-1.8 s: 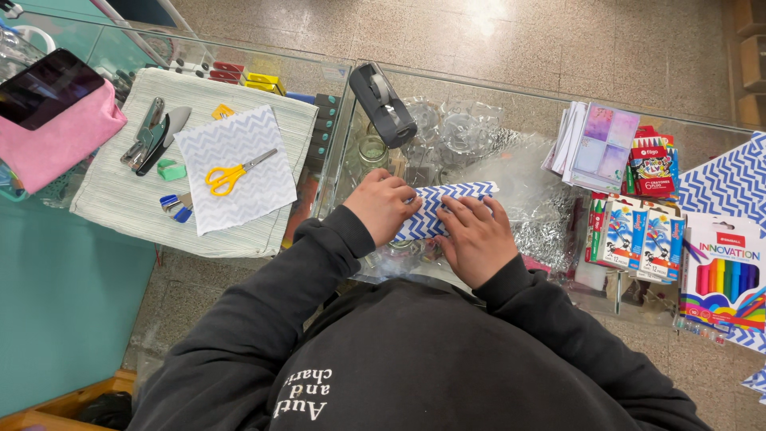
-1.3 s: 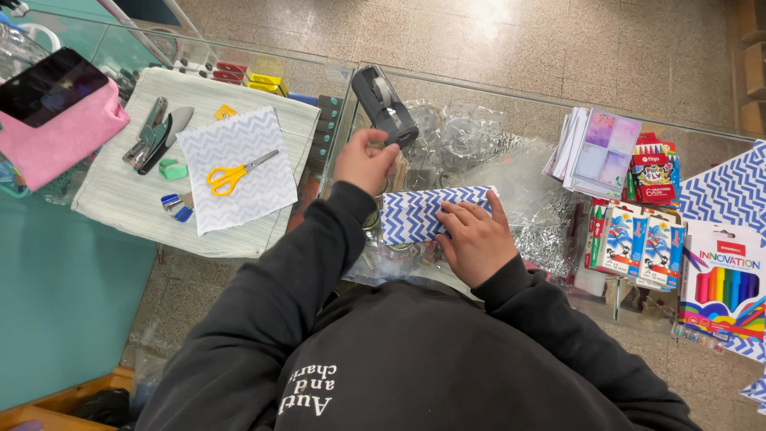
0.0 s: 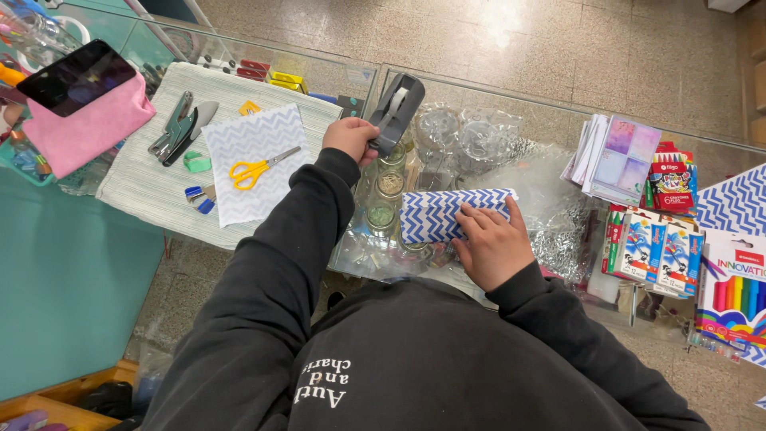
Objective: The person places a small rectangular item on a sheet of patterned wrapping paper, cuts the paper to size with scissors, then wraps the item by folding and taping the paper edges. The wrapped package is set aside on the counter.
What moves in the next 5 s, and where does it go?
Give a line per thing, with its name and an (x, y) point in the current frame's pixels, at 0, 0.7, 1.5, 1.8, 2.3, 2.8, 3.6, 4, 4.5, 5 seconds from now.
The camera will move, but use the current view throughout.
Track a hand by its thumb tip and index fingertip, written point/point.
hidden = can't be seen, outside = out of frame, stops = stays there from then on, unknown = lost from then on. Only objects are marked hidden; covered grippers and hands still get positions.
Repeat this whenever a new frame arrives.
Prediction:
left hand: (376, 133)/(377, 135) (373, 133)/(370, 130) (362, 148)/(362, 148) (363, 149)/(363, 150) (365, 170)/(367, 173) (453, 200)/(447, 203) (446, 198)/(441, 200) (445, 194)/(435, 192) (422, 207)/(395, 196) (370, 137)/(366, 135)

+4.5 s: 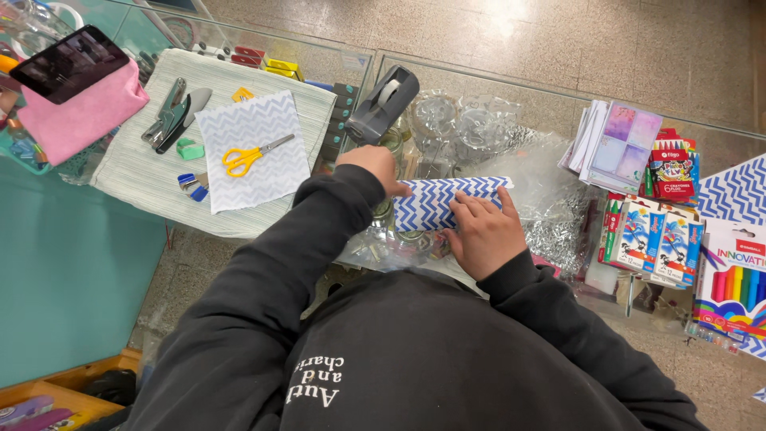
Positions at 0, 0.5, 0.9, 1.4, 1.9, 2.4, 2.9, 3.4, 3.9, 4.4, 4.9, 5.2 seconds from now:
left hand: (412, 195)/(386, 184) (362, 124)/(359, 122) (363, 121)/(365, 126) (351, 125)/(354, 128) (347, 137)/(347, 142) (358, 154)/(357, 160) (470, 181)/(468, 177) (474, 186)/(492, 132) (479, 191)/(486, 152) (477, 191)/(482, 152) (479, 189)/(471, 158) (475, 190)/(457, 161)

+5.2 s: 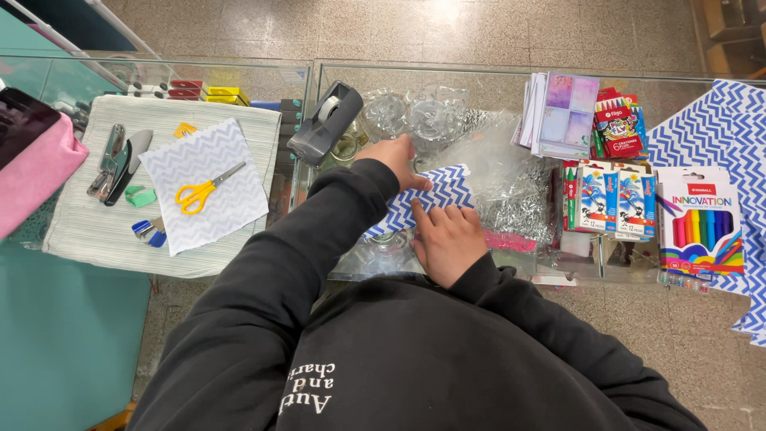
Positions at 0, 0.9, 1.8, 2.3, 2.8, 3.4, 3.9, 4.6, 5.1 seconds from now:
package in blue and white chevron paper: (416, 201) (414, 194) (414, 191) (413, 189) (413, 193) (412, 189) (413, 167) stops
left hand: (429, 186)/(407, 159) (378, 222)/(385, 213) (394, 249)/(388, 250) (397, 250)/(409, 244) (404, 250)/(407, 245) (401, 249)/(404, 244) (398, 227)/(401, 222) (373, 242)/(386, 232) (374, 230)/(376, 217)
right hand: (414, 243)/(415, 203) (448, 199)/(446, 170) (423, 247)/(427, 246) (423, 248)/(423, 248) (438, 245)/(433, 248) (420, 241)/(428, 240) (421, 232)/(419, 227) (418, 239)/(397, 219) (418, 234)/(396, 214)

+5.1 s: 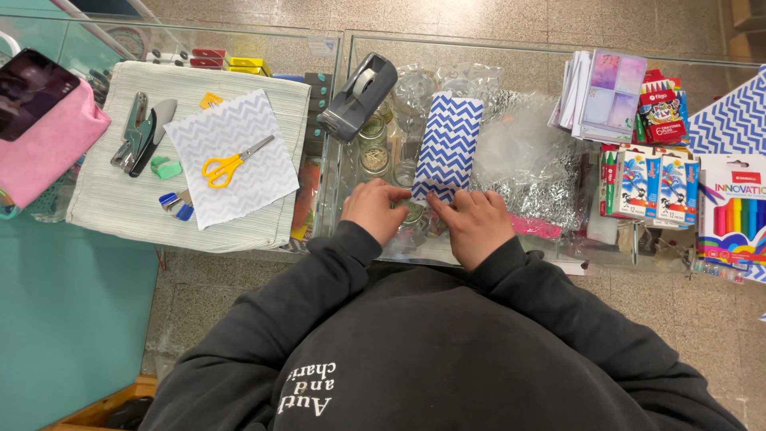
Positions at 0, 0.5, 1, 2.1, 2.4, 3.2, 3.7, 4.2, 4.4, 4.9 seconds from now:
package in blue and white chevron paper: (446, 148) (448, 149) (446, 151) (453, 121) (453, 121) (445, 123) stops
left hand: (406, 211)/(408, 198) (417, 210)/(409, 197) (417, 214)/(406, 195) (415, 171)/(412, 157) (418, 159)/(419, 147) (420, 179)/(415, 184) (416, 179)/(407, 182) (417, 178)/(412, 180) (413, 179)/(408, 185) (422, 186)/(422, 186)
right hand: (454, 215)/(431, 195) (453, 216)/(433, 199) (450, 220)/(434, 200) (451, 187)/(437, 168) (452, 187)/(437, 167) (451, 189)/(437, 173) (451, 189)/(436, 176) (452, 187)/(437, 171) (455, 182)/(438, 175) (453, 185)/(444, 178)

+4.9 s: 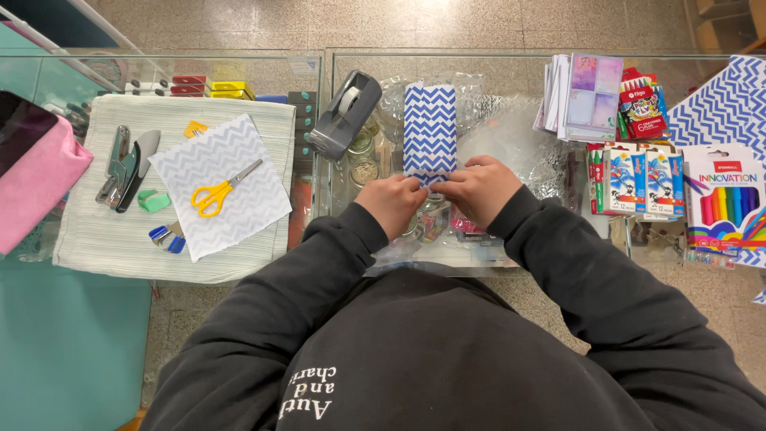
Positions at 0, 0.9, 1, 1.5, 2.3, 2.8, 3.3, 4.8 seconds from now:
left hand: (417, 199)/(417, 200) (419, 187)/(418, 193) (420, 186)/(421, 189) (413, 180)/(416, 182) (416, 195)/(416, 193) (411, 198)/(416, 190) (406, 202)/(411, 193) (323, 135)/(324, 135)
right hand: (447, 195)/(438, 189) (443, 190)/(442, 181) (444, 188)/(441, 183) (442, 185)/(445, 183) (428, 219)/(426, 192) (426, 219)/(427, 189) (424, 218)/(429, 190) (433, 221)/(422, 193)

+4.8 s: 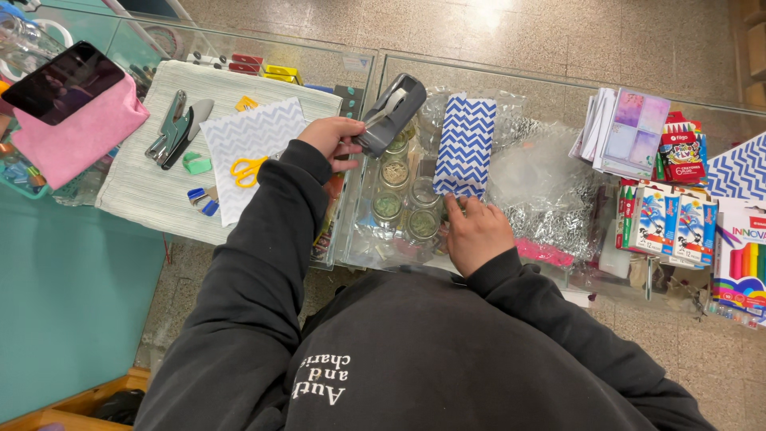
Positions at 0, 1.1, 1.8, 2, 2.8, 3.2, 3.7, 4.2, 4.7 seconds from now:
package in blue and white chevron paper: (464, 147) (467, 147) (469, 146) (469, 147) (470, 147) (472, 147) (470, 147) (474, 160) (471, 169)
left hand: (363, 126)/(363, 128) (414, 176)/(409, 174) (456, 193)/(455, 191) (452, 196)/(452, 187) (454, 181)/(448, 177) (452, 187)/(435, 175) (436, 182)/(422, 180) (420, 185)/(416, 174) (451, 202)/(459, 163)
right hand: (454, 226)/(448, 198) (450, 229)/(451, 199) (453, 229)/(454, 208) (453, 229)/(454, 208) (450, 229)/(455, 207) (452, 228)/(453, 198) (450, 222)/(452, 190) (438, 226)/(439, 200) (472, 194)/(482, 158)

